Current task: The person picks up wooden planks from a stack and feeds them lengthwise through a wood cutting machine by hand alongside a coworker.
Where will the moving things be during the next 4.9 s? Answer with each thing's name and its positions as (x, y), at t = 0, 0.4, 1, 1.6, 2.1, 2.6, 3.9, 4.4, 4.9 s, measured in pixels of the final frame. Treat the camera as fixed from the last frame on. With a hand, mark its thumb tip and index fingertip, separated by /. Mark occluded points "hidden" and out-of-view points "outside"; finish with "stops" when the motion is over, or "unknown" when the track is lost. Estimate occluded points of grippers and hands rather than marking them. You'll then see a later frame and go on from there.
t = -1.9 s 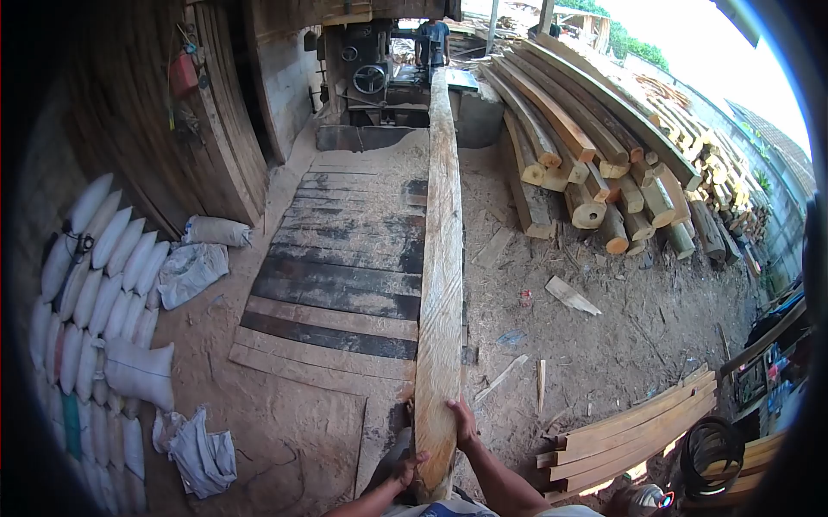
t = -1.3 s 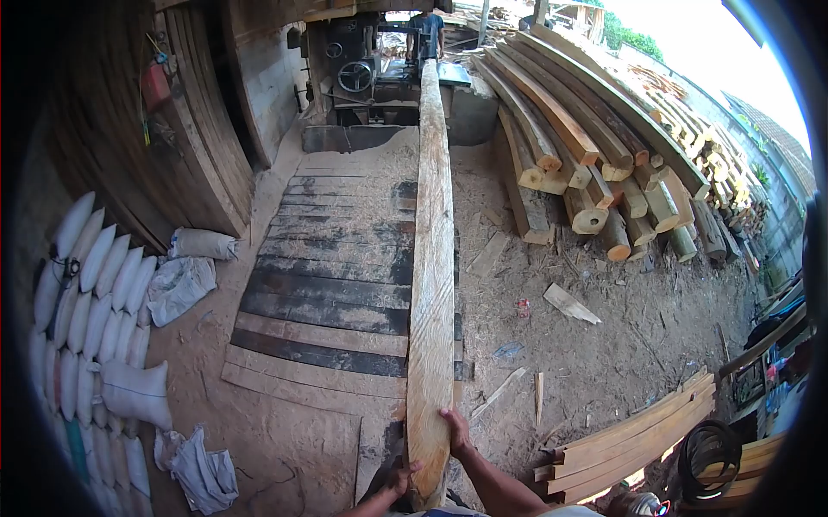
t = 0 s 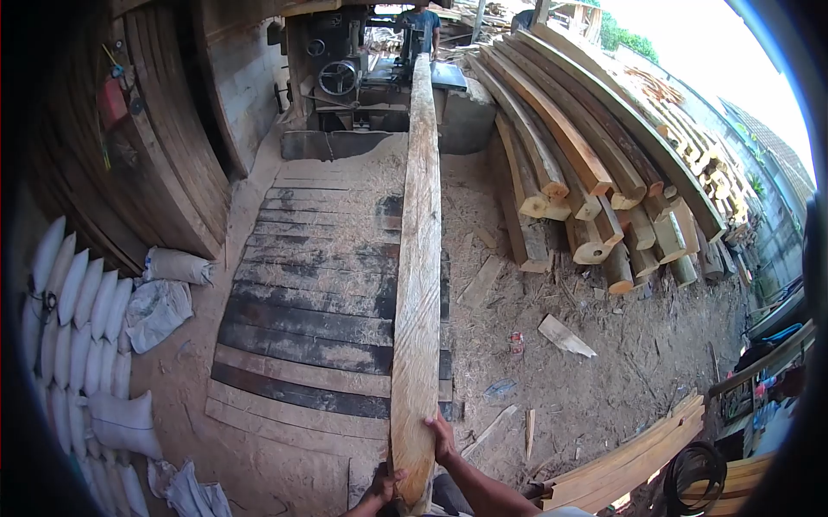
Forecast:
long rough wooden plank: (418, 284) (417, 258) (442, 297) (419, 346) (433, 477) (430, 469) (424, 507) (418, 468) (421, 377)
left hand: (405, 474)/(406, 458) (403, 434)/(405, 423) (404, 480)/(402, 469) (379, 505)/(412, 492) outside outside outside outside outside
right hand: (428, 420)/(427, 402) (426, 381)/(427, 366) (453, 407)/(416, 402) (438, 393)/(429, 375) outside/(451, 515) outside/(448, 515) outside outside (439, 489)/(443, 460)

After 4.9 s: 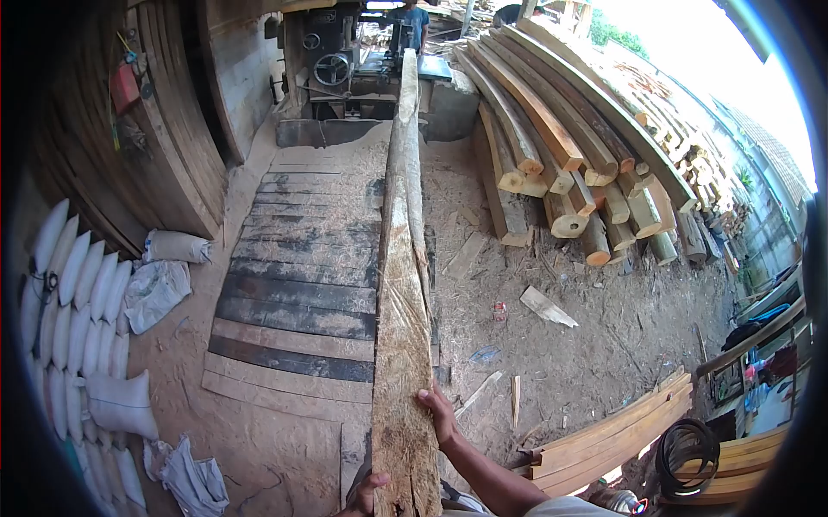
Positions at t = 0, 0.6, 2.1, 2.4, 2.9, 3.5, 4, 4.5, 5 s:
long rough wooden plank: (404, 284) (397, 201) (405, 88) (406, 81) (408, 67) (409, 59) (408, 53) stops
left hand: (385, 471)/(405, 461) (364, 369)/(394, 366) (392, 146)/(401, 158) (393, 135)/(401, 146) (399, 105)/(404, 116) (402, 91)/(406, 99) (402, 81)/(406, 87) (405, 68)/(409, 75) (405, 60)/(405, 66)
right hand: (422, 392)/(426, 373) (412, 295)/(413, 286) (413, 123)/(415, 130) (413, 111)/(413, 117) (414, 94)/(414, 101) (414, 81)/(414, 87) (414, 69)/(413, 75) (412, 65)/(415, 70) (413, 60)/(413, 63)

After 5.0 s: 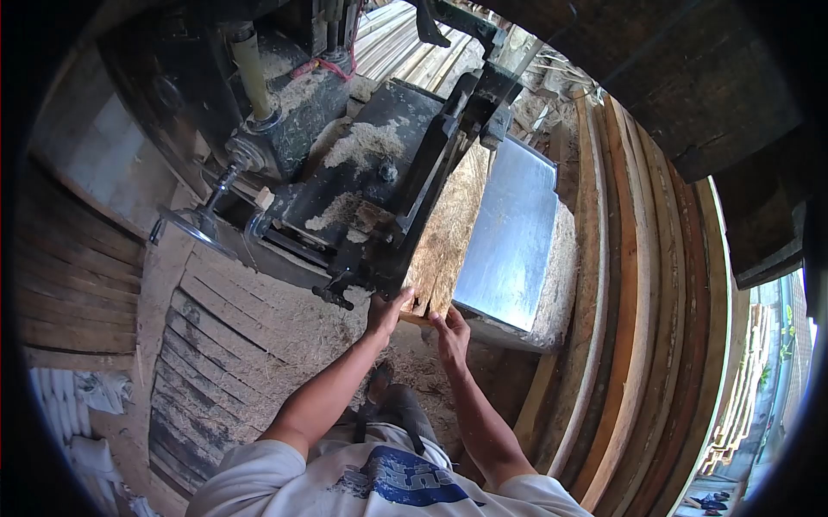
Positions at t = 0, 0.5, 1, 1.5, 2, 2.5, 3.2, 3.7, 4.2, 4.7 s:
long rough wooden plank: (455, 213) (461, 194) (476, 171) (476, 171) (476, 171) (476, 171) (476, 171) outside outside hidden
left hand: (409, 291)/(406, 301) (377, 342)/(369, 347) (313, 386)/(313, 388) (300, 404)/(298, 405) (338, 457)/(341, 451) outside/(286, 514) outside outside outside unknown
right hand: (434, 313)/(438, 302) (460, 248)/(457, 248) (465, 324)/(466, 309) (408, 464)/(415, 453) outside outside (430, 494)/(435, 472) outside outside unknown

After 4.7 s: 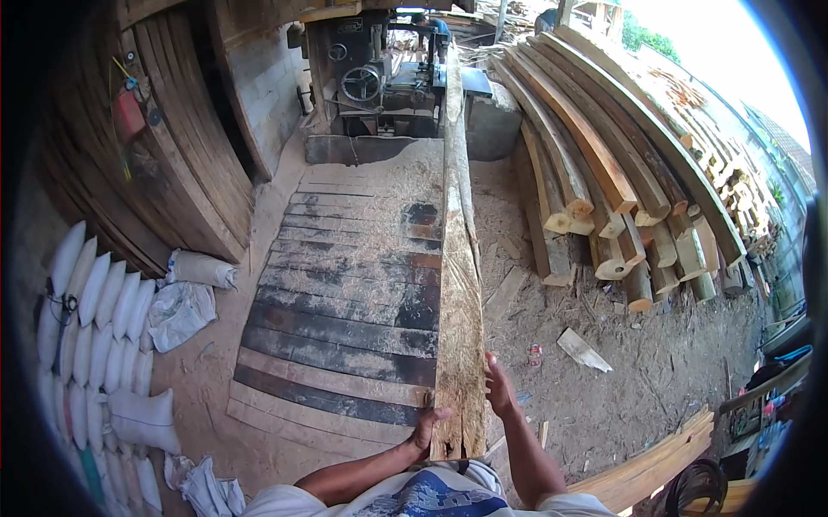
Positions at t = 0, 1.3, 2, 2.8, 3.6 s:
long rough wooden plank: (459, 258) outside (405, 479) (414, 328) (426, 170)
left hand: (446, 412)/(463, 404) outside outside (392, 500)/(408, 485) (412, 285)/(423, 290)
right hand: (488, 363)/(484, 356) outside outside/(417, 513) (430, 397)/(430, 379) (440, 211)/(437, 214)

